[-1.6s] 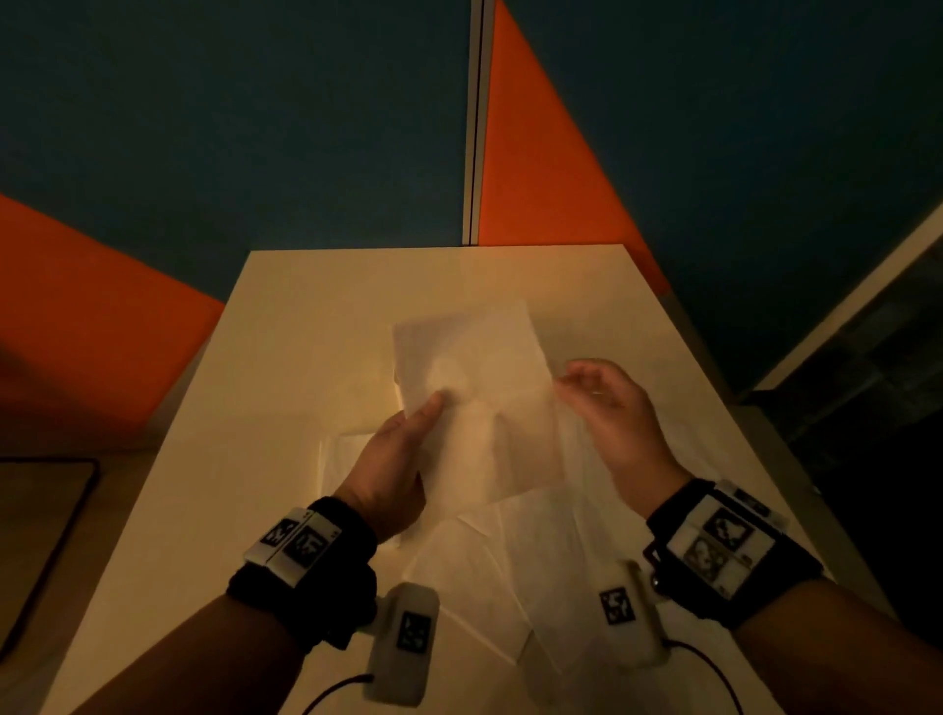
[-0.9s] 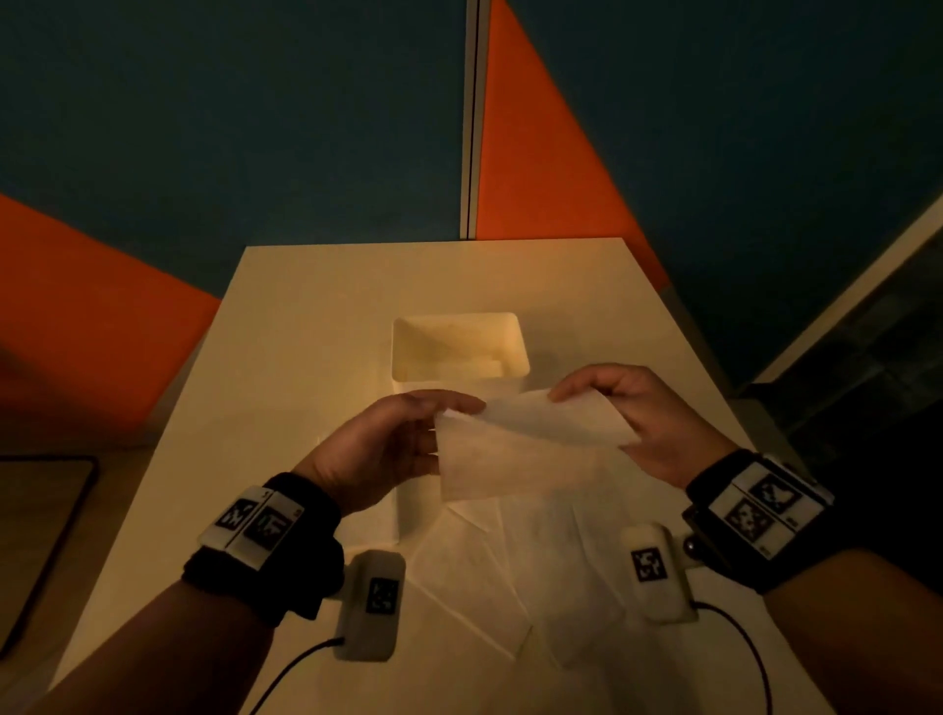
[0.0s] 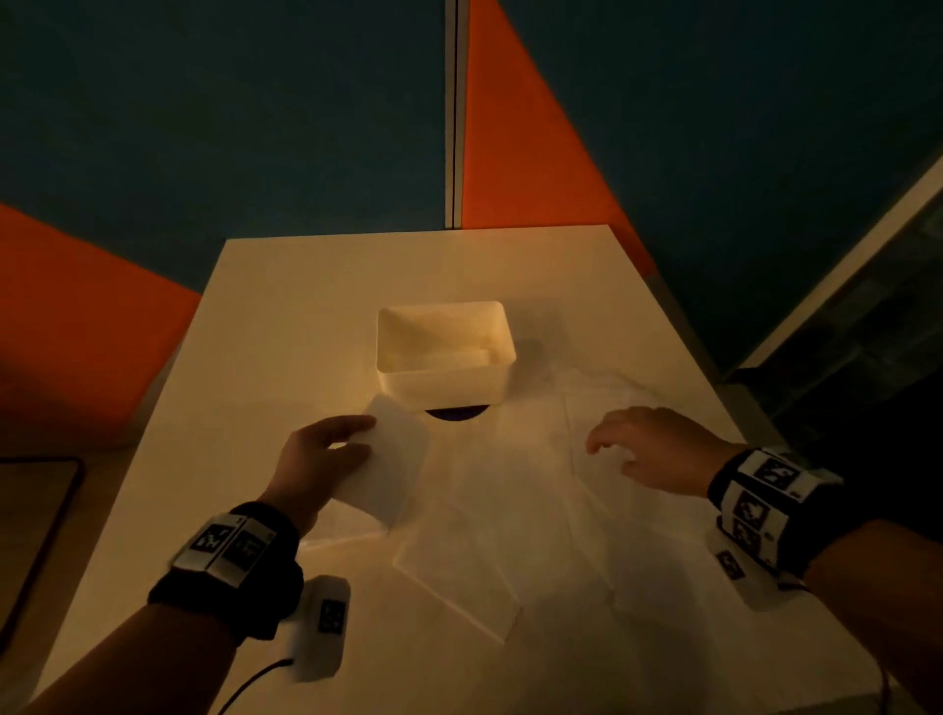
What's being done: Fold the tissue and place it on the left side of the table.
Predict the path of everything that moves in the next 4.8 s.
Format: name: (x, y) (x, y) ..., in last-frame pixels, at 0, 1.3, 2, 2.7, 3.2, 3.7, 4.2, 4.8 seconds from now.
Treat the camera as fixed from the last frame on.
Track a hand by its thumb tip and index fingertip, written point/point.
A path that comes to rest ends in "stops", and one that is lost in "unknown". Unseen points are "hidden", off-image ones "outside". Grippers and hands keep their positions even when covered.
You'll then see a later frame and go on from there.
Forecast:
white tissue: (383, 460) (348, 516) (348, 516) (348, 516) (348, 516) (348, 516) (348, 516) hidden
white tissue: (626, 457) (624, 453) (551, 459) (475, 398) (487, 409) (513, 450) (448, 445) (354, 481)
left hand: (366, 445)/(374, 424) (333, 487)/(322, 463) (486, 465)/(460, 361) (430, 370)/(446, 382) (431, 392)/(451, 377) (449, 408)/(476, 404) (420, 427)/(434, 406) (334, 495)/(340, 459)
right hand: (620, 460)/(582, 448) (626, 452)/(629, 466) (537, 403)/(531, 396) (531, 370)/(529, 347) (539, 389)/(521, 370) (546, 381)/(549, 394) (554, 416)/(550, 394) (571, 484)/(566, 436)

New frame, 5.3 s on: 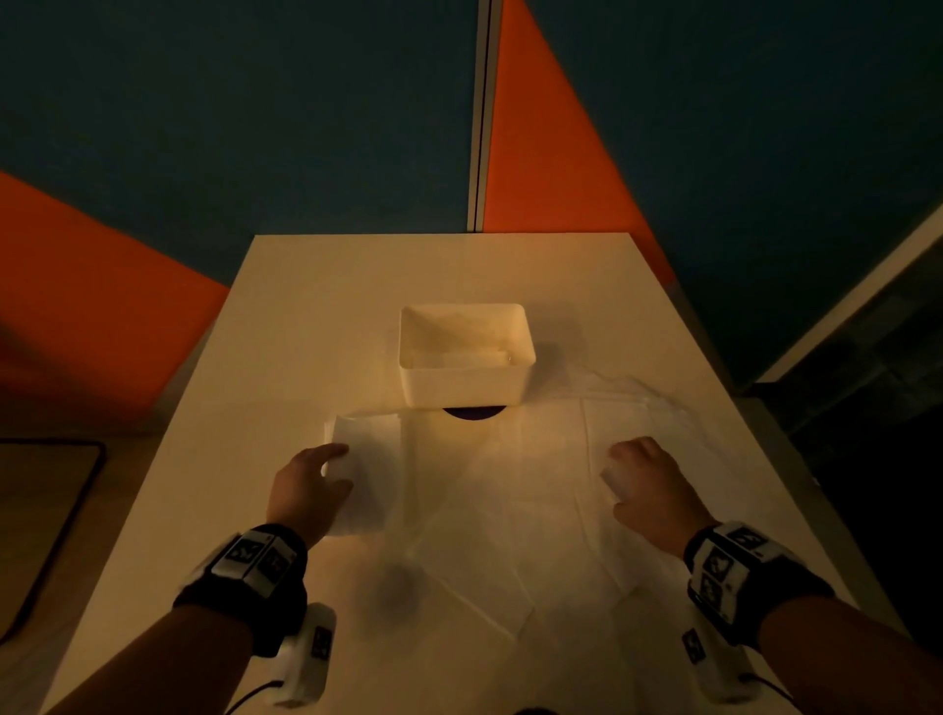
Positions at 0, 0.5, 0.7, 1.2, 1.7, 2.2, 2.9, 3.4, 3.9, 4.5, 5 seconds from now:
white tissue: (641, 464) (642, 471) (641, 475) (532, 435) (487, 406) (525, 422) (491, 444) (374, 466) (364, 442) stops
white tissue: hidden hidden hidden hidden hidden hidden hidden (626, 462) (626, 462) (534, 399) (499, 397)
left hand: (345, 484)/(345, 450) (348, 482)/(345, 449) (366, 475)/(355, 443) (531, 507)/(506, 403) (462, 391)/(475, 398) (457, 424)/(477, 405) (462, 440)/(477, 417) (355, 479)/(358, 454) (348, 475)/(349, 447) (506, 434)/(494, 391) (471, 380)/(501, 398)
right hand: (616, 503)/(604, 461) (617, 485)/(629, 495) (618, 453)/(625, 466) (562, 380)/(564, 386) (547, 392)/(548, 384) (565, 413)/(552, 386) (555, 410)/(541, 378) (583, 508)/(581, 443) (587, 472)/(577, 452) (561, 388)/(557, 379) (503, 406)/(482, 386)

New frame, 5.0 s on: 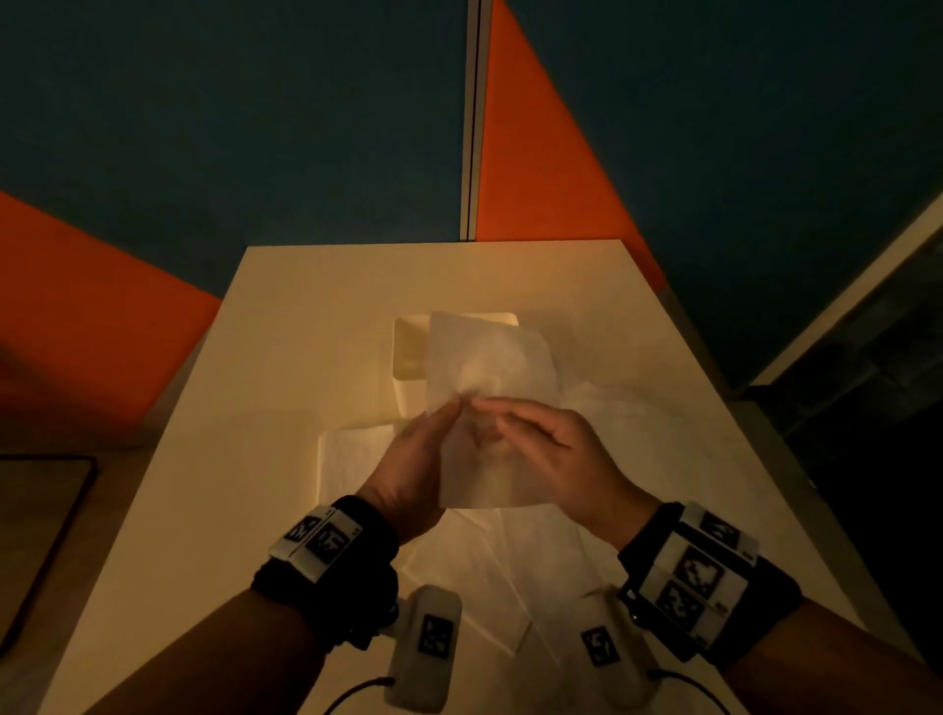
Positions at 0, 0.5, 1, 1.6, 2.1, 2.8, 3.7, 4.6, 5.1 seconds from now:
white tissue: (492, 410) (505, 430) (543, 443) (503, 486) (364, 482) (351, 476) stops
white tissue: hidden hidden hidden hidden (633, 476) (633, 476) (612, 442) (484, 416) (517, 429)
left hand: (464, 393)/(494, 410) (462, 392)/(493, 399) (449, 402)/(476, 405) (480, 437)/(505, 431) (349, 480)/(348, 449) (345, 503)/(340, 463) (354, 492)/(338, 454) (448, 401)/(481, 402) (454, 429)/(469, 406)
right hand: (496, 418)/(475, 399) (546, 401)/(530, 382) (584, 401)/(583, 403) (545, 391)/(522, 372) (601, 509)/(597, 442) (610, 525)/(594, 456) (590, 432)/(596, 443) (548, 380)/(560, 368) (565, 401)/(550, 383)

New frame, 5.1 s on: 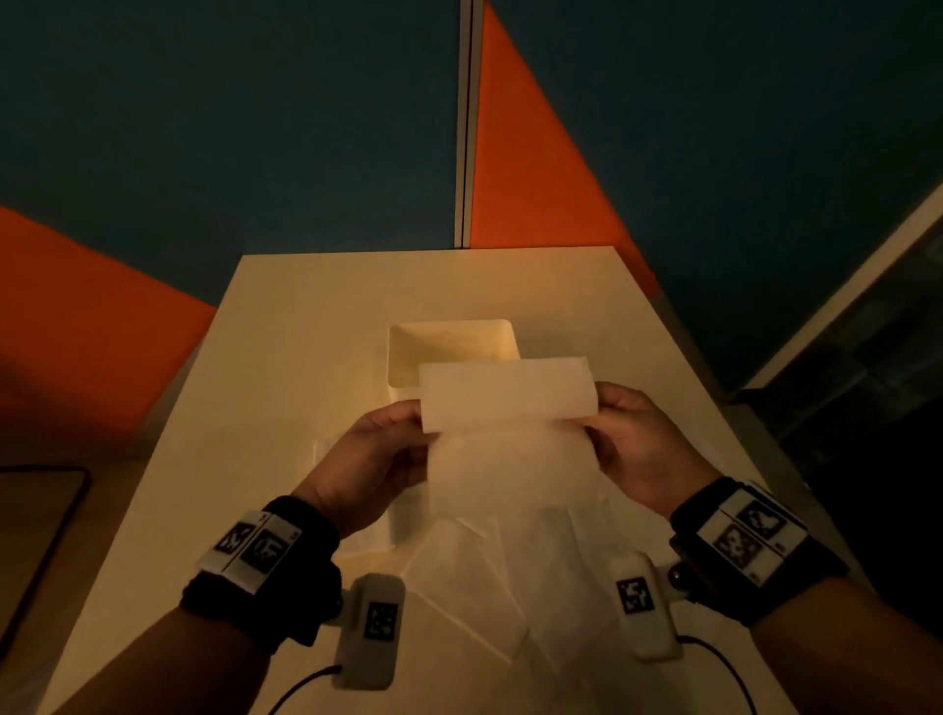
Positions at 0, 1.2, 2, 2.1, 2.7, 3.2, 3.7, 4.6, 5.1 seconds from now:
white tissue: (510, 435) (355, 494) (355, 489) (354, 489) (330, 460) stops
white tissue: hidden (562, 481) (547, 494) (549, 495) (501, 423) (498, 419) (486, 414) (490, 434) (485, 447)
left hand: (448, 436)/(464, 413) (334, 502)/(336, 470) (339, 510)/(349, 465) (338, 509)/(348, 465) (406, 497)/(394, 458) (459, 411)/(473, 411) (443, 404)/(449, 391) (426, 386)/(452, 382) (423, 376)/(449, 385)
right hand: (559, 407)/(544, 389) (555, 492)/(546, 429) (548, 467)/(548, 460) (550, 467)/(551, 463) (537, 399)/(531, 397) (541, 392)/(530, 383) (552, 387)/(553, 395) (554, 380)/(545, 381) (552, 366)/(524, 362)

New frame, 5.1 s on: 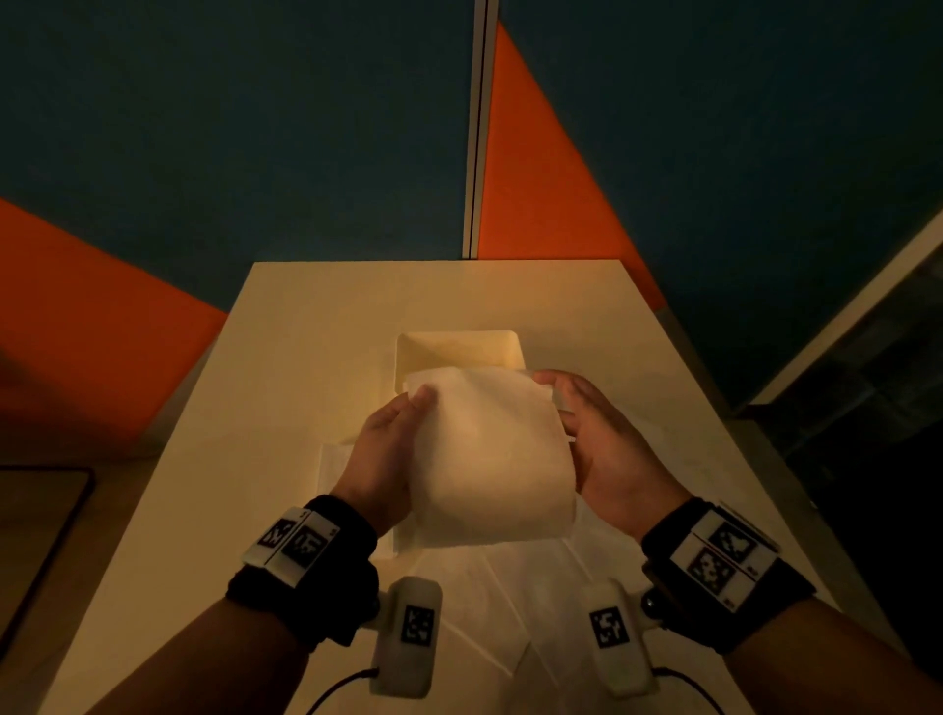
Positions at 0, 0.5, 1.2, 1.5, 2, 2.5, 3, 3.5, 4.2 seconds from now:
white tissue: (491, 457) (498, 460) (490, 450) (496, 466) (504, 469) (510, 468) (541, 499) (494, 484) (485, 455)
left hand: (431, 385)/(456, 395) (477, 411)/(488, 423) (460, 415)/(473, 411) (459, 424)/(471, 417) (435, 406)/(468, 411) (444, 405)/(452, 410) (500, 468)/(512, 449) (499, 443)/(505, 461) (445, 404)/(471, 415)
right hand: (558, 379)/(531, 373) (530, 417)/(531, 396) (536, 424)/(525, 406) (537, 433)/(527, 403) (541, 431)/(539, 430) (574, 427)/(563, 438) (558, 452)/(542, 490) (535, 387)/(512, 372) (551, 415)/(541, 405)

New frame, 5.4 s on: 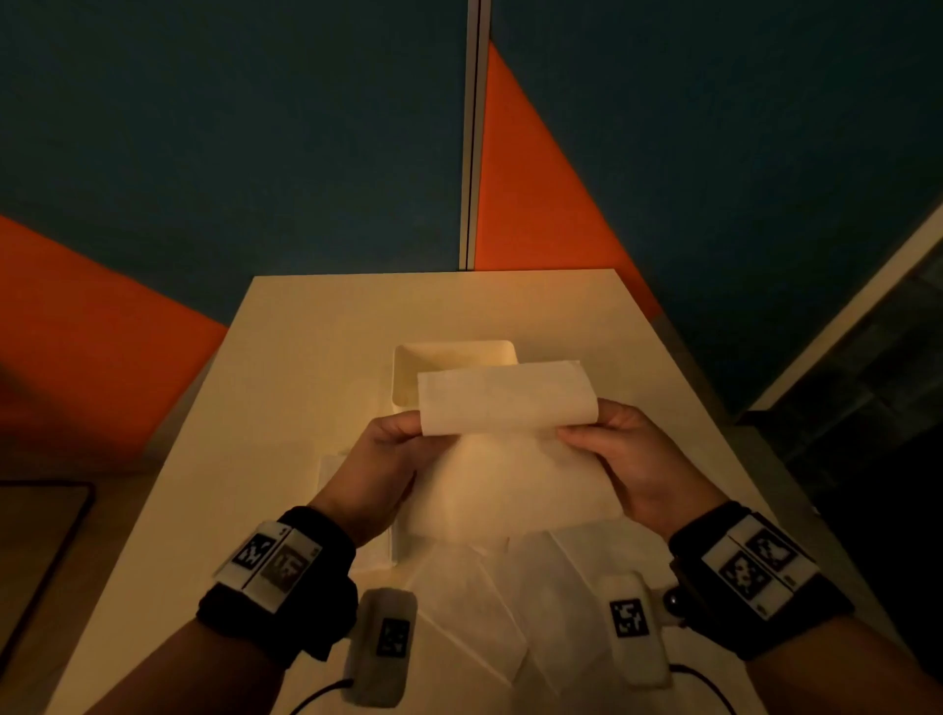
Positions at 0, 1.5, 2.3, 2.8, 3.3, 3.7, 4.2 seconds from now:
white tissue: (510, 450) (488, 443) (400, 468) (353, 513) (349, 513) (341, 492) (341, 492)
white tissue: hidden hidden hidden (607, 504) (607, 504) (587, 500) (515, 473)
left hand: (461, 431)/(474, 421) (473, 417)/(481, 417) (394, 470)/(399, 439) (350, 534)/(350, 495) (338, 531)/(345, 491) (341, 531)/(334, 484) (470, 457)/(466, 430)
right hand: (553, 429)/(537, 404) (507, 429)/(505, 423) (575, 466)/(567, 449) (578, 559)/(565, 484) (579, 510)/(565, 488) (584, 458)/(577, 463) (528, 415)/(519, 430)

